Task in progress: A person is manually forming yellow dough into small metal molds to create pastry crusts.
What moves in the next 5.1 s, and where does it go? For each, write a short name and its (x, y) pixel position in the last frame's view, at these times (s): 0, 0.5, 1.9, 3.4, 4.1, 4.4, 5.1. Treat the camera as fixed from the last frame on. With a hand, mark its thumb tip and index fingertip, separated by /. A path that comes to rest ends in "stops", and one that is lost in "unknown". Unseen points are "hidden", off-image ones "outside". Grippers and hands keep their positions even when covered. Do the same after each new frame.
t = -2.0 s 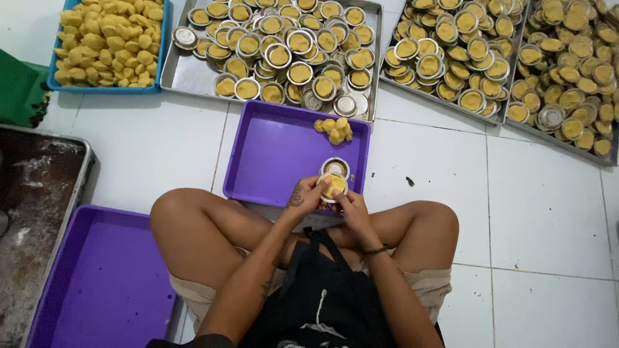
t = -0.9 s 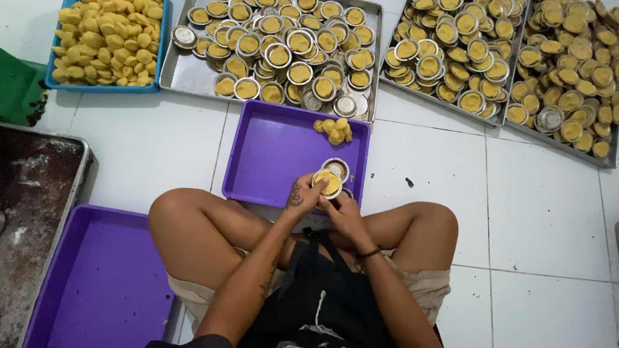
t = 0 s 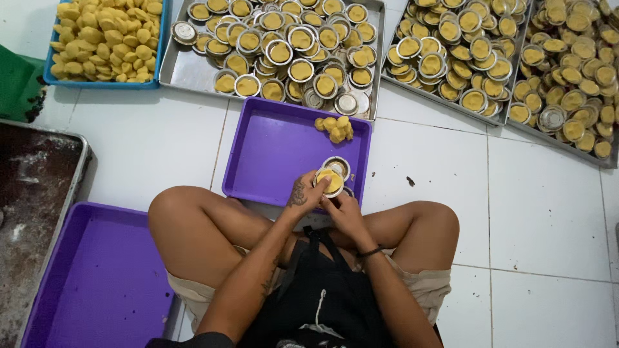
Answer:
dough-filled metal mold: (329, 183) (329, 183) (329, 182) (306, 40) stops
left hand: (332, 181)/(328, 187) (332, 180)/(327, 186) (332, 176)/(326, 184) (339, 191)/(339, 182) (342, 171)/(340, 163) (342, 181)/(342, 175) (345, 186)/(345, 181)
right hand: (322, 198)/(325, 204) (323, 197)/(325, 202) (327, 202)/(322, 197) (339, 189)/(337, 188) (355, 184)/(353, 182) (354, 185)/(355, 181) (343, 181)/(340, 187)

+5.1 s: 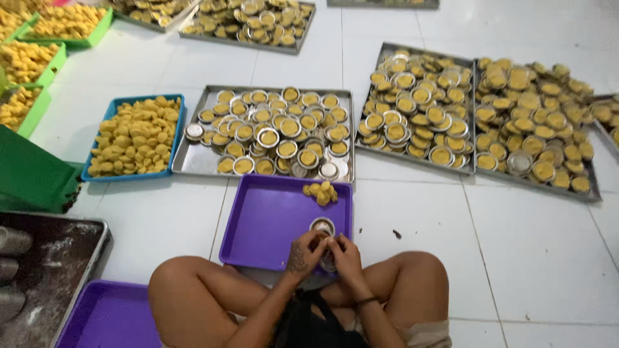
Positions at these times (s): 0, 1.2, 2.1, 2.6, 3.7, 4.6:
small round metal mold: (323, 240) (321, 246) (322, 253) stops
left hand: (329, 243)/(329, 239) (323, 254)/(313, 238) (325, 255)/(324, 256) (327, 255)/(326, 254) stops
right hand: (329, 239)/(328, 246) (328, 251)/(326, 257) stops

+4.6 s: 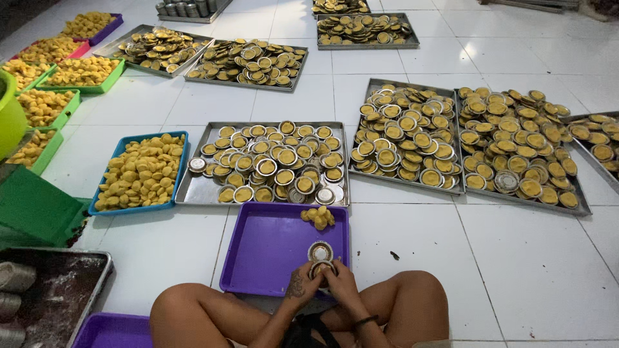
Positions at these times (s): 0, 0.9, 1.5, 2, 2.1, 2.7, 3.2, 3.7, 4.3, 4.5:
small round metal mold: (322, 271) (323, 270) (324, 270) (324, 272) (324, 271) (324, 271) (309, 266) (304, 257) (313, 255) (314, 256)
yellow dough piece: hidden hidden hidden hidden hidden hidden (309, 266) (304, 256) (313, 254) (313, 255)
left hand: (325, 273)/(325, 268) (324, 273)/(324, 273) (326, 272)/(324, 276) (328, 278)/(325, 278) (326, 281)/(326, 278) (324, 282)/(325, 279) (313, 265)/(310, 267) (303, 261)/(304, 261) (315, 262)/(310, 255) (313, 261)/(310, 255)
right hand: (323, 269)/(326, 276) (324, 269)/(329, 279) (324, 269)/(327, 277) (320, 275)/(323, 276) (320, 275)/(320, 273) (320, 277)/(320, 273) (325, 269)/(325, 267) (306, 295)/(313, 291) (322, 264)/(321, 260) (324, 263)/(323, 258)

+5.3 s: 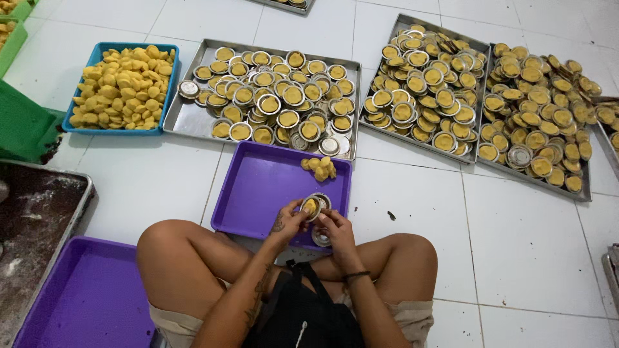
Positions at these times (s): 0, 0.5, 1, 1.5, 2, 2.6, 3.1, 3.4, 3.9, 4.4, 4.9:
small round metal mold: (310, 208) (310, 208) (313, 208) (313, 211) (316, 213) (309, 206) (303, 207) (302, 215) (302, 225) (300, 233) (310, 233)
yellow dough piece: (309, 207) (310, 207) (313, 207) (312, 210) (317, 213) (310, 206) (303, 207) (302, 214) (302, 225) (300, 232) (310, 233)
left hand: (311, 211)/(308, 203) (313, 212)/(312, 205) (314, 210)/(314, 207) (318, 213)/(316, 208) (318, 219)/(313, 209) (305, 206)/(307, 208) (301, 209)/(301, 209) (299, 217)/(298, 218) (300, 229)/(298, 231) (296, 244)/(296, 244) (308, 245)/(306, 242)
right hand: (322, 218)/(320, 213) (318, 218)/(318, 215) (325, 214)/(320, 219) (322, 216)/(318, 219) (316, 226)/(316, 223) (321, 218)/(319, 218) (318, 225)/(324, 217) (318, 227)/(324, 217) (317, 230)/(323, 216) (310, 261)/(308, 260) (304, 276)/(289, 286)

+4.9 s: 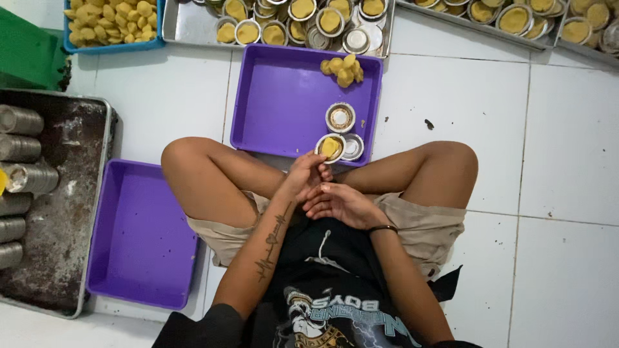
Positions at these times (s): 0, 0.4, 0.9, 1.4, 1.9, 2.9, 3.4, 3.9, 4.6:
small round metal mold: (330, 148) (331, 148) (331, 149) (322, 143) (335, 146) (352, 146) stops
left hand: (327, 160)/(325, 157) (328, 159)/(323, 160) (328, 159)/(326, 158) (322, 152)/(318, 153) (336, 151)/(336, 150) (350, 160)/(351, 157) (352, 157)/(351, 151) (347, 158)/(349, 144) (349, 156)/(348, 142)
right hand: (322, 192)/(308, 201) (327, 188)/(308, 199) (326, 189)/(307, 200) (325, 188)/(309, 196) (327, 188)/(312, 193) (325, 190)/(324, 198) stops

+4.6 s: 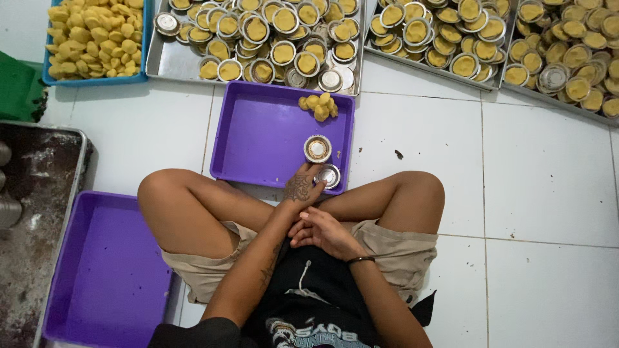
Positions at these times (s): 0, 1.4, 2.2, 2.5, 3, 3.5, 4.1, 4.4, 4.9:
yellow dough lump: hidden hidden hidden hidden (319, 107) (303, 153) (322, 170) stops
left hand: (326, 186)/(325, 172) (325, 185)/(324, 178) (328, 176)/(325, 176) (329, 136)/(328, 115) (334, 122)/(332, 119) (306, 155)/(295, 173) (321, 177)/(325, 167) (326, 180)/(328, 171) (323, 175)/(327, 169)

